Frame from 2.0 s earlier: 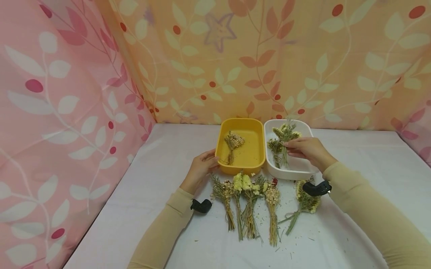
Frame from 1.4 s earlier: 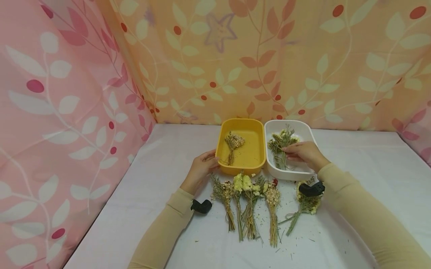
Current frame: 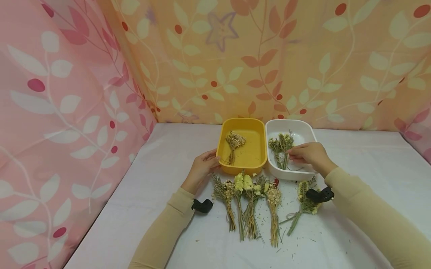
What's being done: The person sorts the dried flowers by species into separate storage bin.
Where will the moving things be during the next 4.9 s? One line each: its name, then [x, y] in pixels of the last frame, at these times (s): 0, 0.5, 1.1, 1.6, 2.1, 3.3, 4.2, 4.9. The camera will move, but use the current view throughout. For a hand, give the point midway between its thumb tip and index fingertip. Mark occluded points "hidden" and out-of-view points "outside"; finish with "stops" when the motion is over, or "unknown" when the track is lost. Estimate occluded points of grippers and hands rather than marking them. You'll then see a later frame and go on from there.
right hand: [289, 150] [297, 157] [304, 179] [309, 196] [310, 211] [304, 212] [309, 207] [311, 210]

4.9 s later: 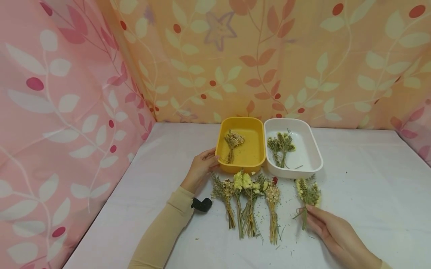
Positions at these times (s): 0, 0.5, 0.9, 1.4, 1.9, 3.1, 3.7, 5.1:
yellow spiky dried flower bunch with green stems: [308, 200] [306, 205] [309, 197] [310, 179] [310, 154] [297, 138] [290, 142] [289, 145]
right hand: [309, 208] [307, 213] [309, 211] [313, 191] [314, 167] [298, 143] [293, 145] [294, 146]

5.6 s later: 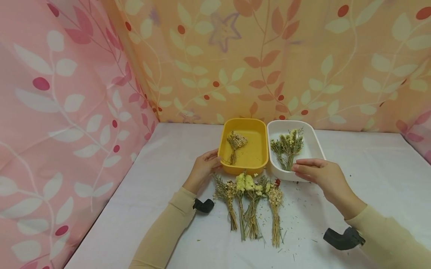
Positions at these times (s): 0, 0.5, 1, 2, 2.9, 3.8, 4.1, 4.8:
right hand: [293, 164] [291, 186] [286, 199] [278, 210] [269, 213] [269, 213] [270, 212] [276, 206]

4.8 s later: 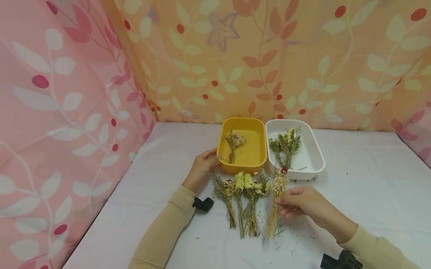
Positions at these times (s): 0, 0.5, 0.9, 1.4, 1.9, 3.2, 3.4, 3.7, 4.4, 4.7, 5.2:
beige dried flower bunch with red bud: [277, 196] [270, 171] [260, 153] [250, 137] [242, 138] [238, 147] [242, 147] stops
right hand: [275, 204] [268, 180] [257, 159] [247, 141] [240, 140] [238, 145] [240, 144] [246, 152] [259, 169] [259, 179] [251, 189]

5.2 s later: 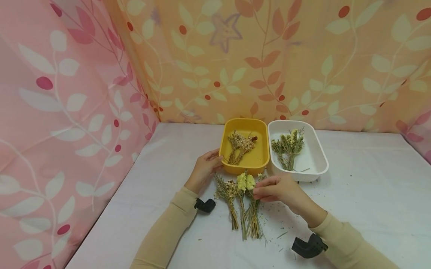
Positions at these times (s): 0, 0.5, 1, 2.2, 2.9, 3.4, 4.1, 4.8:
pale yellow dried flower bunch with green stems: [242, 194] [242, 194] [242, 193] [247, 193] [247, 187] [265, 166] [287, 146] [290, 135]
right hand: [253, 191] [244, 200] [240, 205] [248, 205] [247, 199] [266, 178] [288, 153] [288, 140]

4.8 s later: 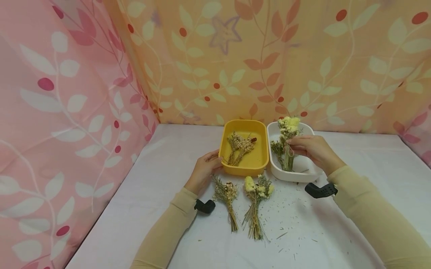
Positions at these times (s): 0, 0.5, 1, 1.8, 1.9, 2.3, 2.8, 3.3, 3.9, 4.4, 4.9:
pale yellow dried flower bunch with green stems: [289, 136] [286, 140] [285, 146] stops
right hand: [287, 141] [284, 145] [281, 152] [285, 152] [285, 153] [284, 162] [275, 182] [268, 194] [257, 204] stops

